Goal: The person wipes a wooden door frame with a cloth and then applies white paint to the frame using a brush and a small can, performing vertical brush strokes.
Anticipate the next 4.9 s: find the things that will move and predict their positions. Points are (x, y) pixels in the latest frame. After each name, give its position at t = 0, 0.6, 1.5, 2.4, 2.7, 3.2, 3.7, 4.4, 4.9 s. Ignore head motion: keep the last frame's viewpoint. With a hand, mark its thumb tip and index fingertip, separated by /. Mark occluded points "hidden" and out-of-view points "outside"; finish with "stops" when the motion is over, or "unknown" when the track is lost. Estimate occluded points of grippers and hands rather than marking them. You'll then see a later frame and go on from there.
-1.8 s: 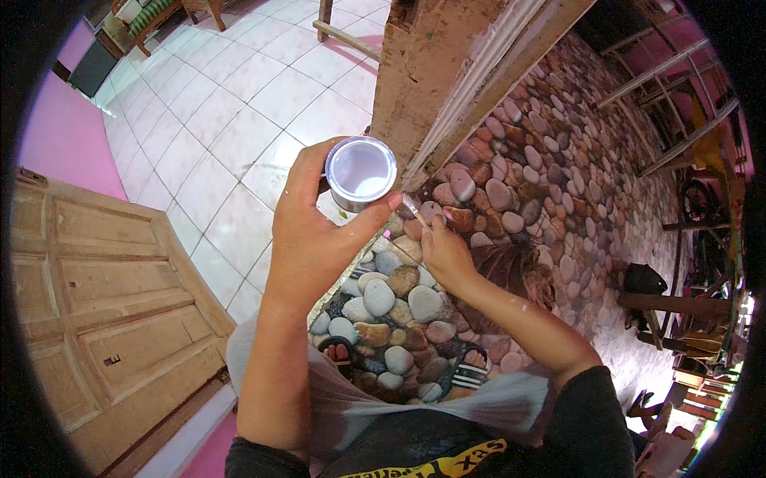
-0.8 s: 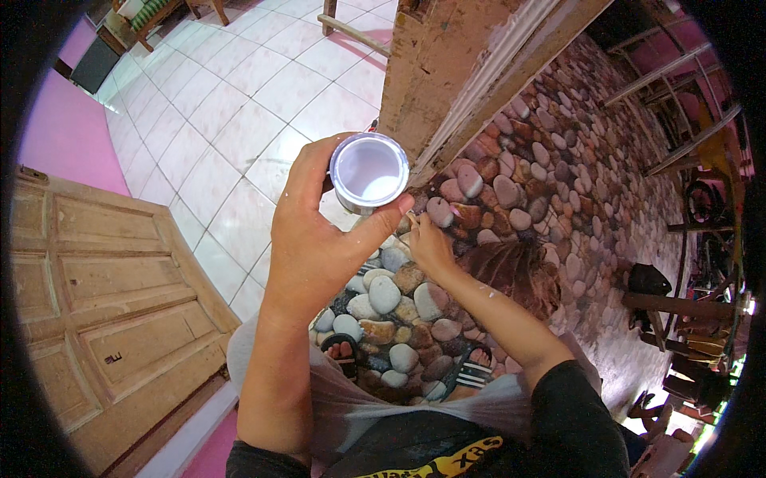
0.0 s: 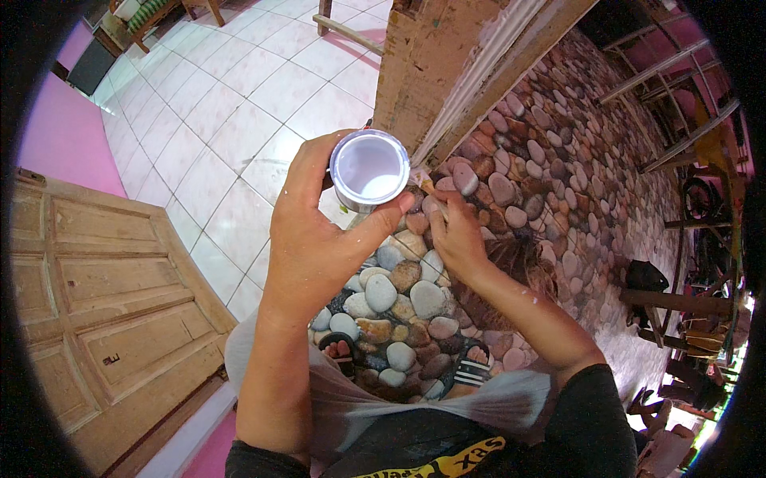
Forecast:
small can of white paint: (363, 171) (363, 174) (370, 170) (362, 172) (364, 170) (400, 186) (433, 208) (428, 203) (423, 194)
wooden-handled paintbrush: (430, 190) (428, 188) (426, 185) (464, 157) (531, 148) (559, 193) (522, 233) (524, 210) (507, 198)
right hand: (434, 210)/(439, 196) (411, 211)/(403, 221) (437, 188)/(428, 191) (484, 181)/(476, 158) (560, 193)/(554, 159) (601, 226)/(602, 197) (542, 244)/(545, 225) (568, 200)/(558, 208) (566, 164)/(529, 189)

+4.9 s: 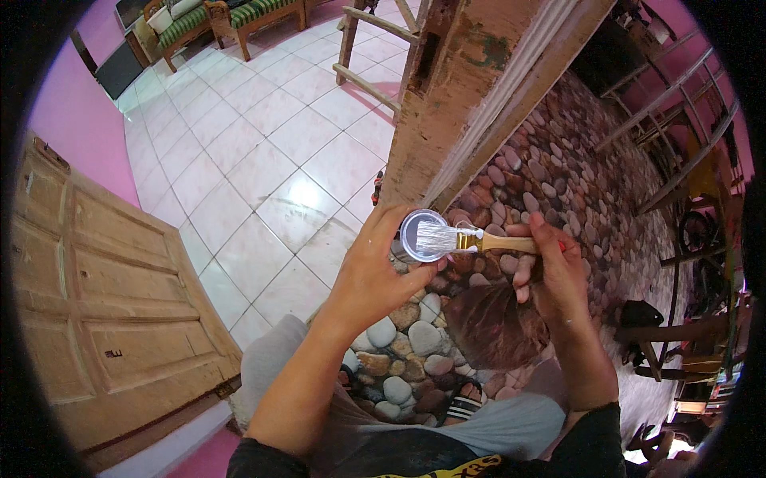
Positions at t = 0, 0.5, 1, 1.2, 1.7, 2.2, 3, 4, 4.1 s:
small can of white paint: (424, 237) (407, 224) (394, 223) (394, 219) (392, 221) (391, 224) (366, 228) (375, 235) (374, 236)
wooden-handled paintbrush: (491, 241) (509, 205) (545, 122) (477, 179) (482, 156) (470, 128) (500, 145) (564, 45) (577, 18)
left hand: (436, 263)/(419, 213) (422, 251)/(402, 202) (414, 248)/(390, 199) (413, 247)/(387, 196) (409, 250)/(383, 196) (407, 253)/(382, 199) (395, 258)/(364, 201) (399, 264)/(371, 209) (401, 266)/(373, 209)
right hand: (538, 212)/(509, 233) (570, 193)/(530, 205) (560, 157)/(561, 133) (493, 193)/(498, 173) (501, 167)/(505, 142) (492, 125)/(495, 101) (529, 191)/(519, 149) (551, 154)/(556, 95) (569, 91)/(574, 29)

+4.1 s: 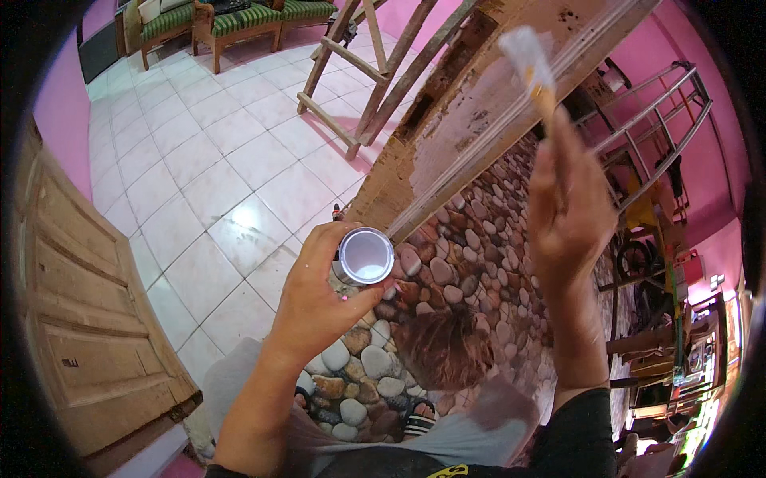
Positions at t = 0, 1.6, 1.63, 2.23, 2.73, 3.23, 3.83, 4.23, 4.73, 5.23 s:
small can of white paint: (364, 257) (342, 253) (342, 254) (336, 249) (332, 247) (329, 244) (328, 242) (325, 243) hidden hidden
wooden-handled paintbrush: (545, 106) (393, 243) (395, 240) (381, 240) (369, 240) (376, 234) (399, 209) hidden hidden hidden
left hand: (385, 282)/(365, 234) (367, 283)/(338, 226) (365, 283)/(337, 227) (360, 276)/(332, 221) (355, 273)/(329, 221) (354, 270)/(326, 218) (357, 268)/(327, 221) (349, 267)/(323, 218) unknown
right hand: (528, 156)/(540, 115) (384, 265)/(387, 261) (384, 261)/(386, 258) (344, 284)/(334, 294) (364, 254)/(349, 261) (377, 239)/(361, 251) (404, 218)/(382, 227) (345, 274)/(333, 281) (337, 266)/(323, 271) (338, 277)/(327, 285)

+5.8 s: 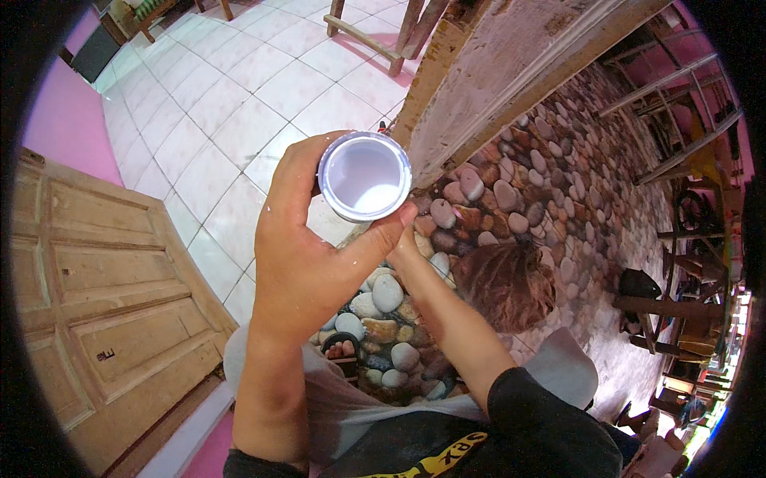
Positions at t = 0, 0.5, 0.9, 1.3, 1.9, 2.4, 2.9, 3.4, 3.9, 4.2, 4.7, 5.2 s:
small can of white paint: (364, 177) (375, 170) (372, 168) (354, 170) (357, 173) (367, 168) (378, 167) (385, 167) (381, 167) (382, 165) stops
wooden-handled paintbrush: hidden hidden hidden (399, 171) (390, 195) (399, 196) (454, 183) (425, 200) (471, 168) (465, 162) (443, 165) (409, 201)
left hand: (396, 211)/(355, 140) (405, 208)/(365, 135) (408, 204)/(367, 132) (385, 203)/(346, 136) (391, 207)/(350, 136) (399, 204)/(359, 135) (420, 200)/(376, 139) (420, 203)/(382, 134) (413, 200)/(379, 136) (417, 198)/(377, 134) unknown
right hand: (392, 194)/(380, 201) (389, 197)/(378, 201) (394, 194)/(382, 197) (397, 174)/(381, 178) (389, 207)/(390, 212) (389, 225)/(382, 220) (459, 190)/(438, 197) (422, 217)/(423, 222) (473, 192)/(452, 204) (459, 191)/(449, 195) (452, 176)/(432, 189) (404, 207)/(395, 217)

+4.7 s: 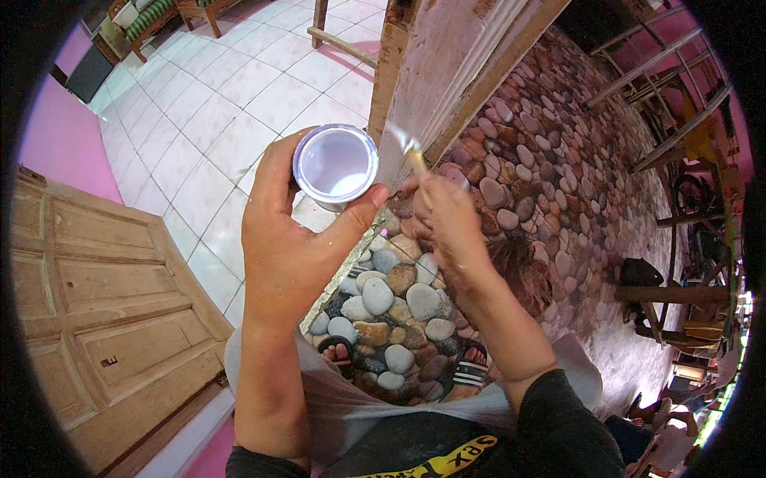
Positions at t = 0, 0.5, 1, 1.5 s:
small can of white paint: (338, 162) (336, 160) (317, 164) hidden
wooden-handled paintbrush: (416, 163) (394, 202) (415, 144) hidden
right hand: (426, 173)/(407, 187) (389, 209)/(381, 219) (410, 175)/(394, 182) (385, 206)/(374, 215)

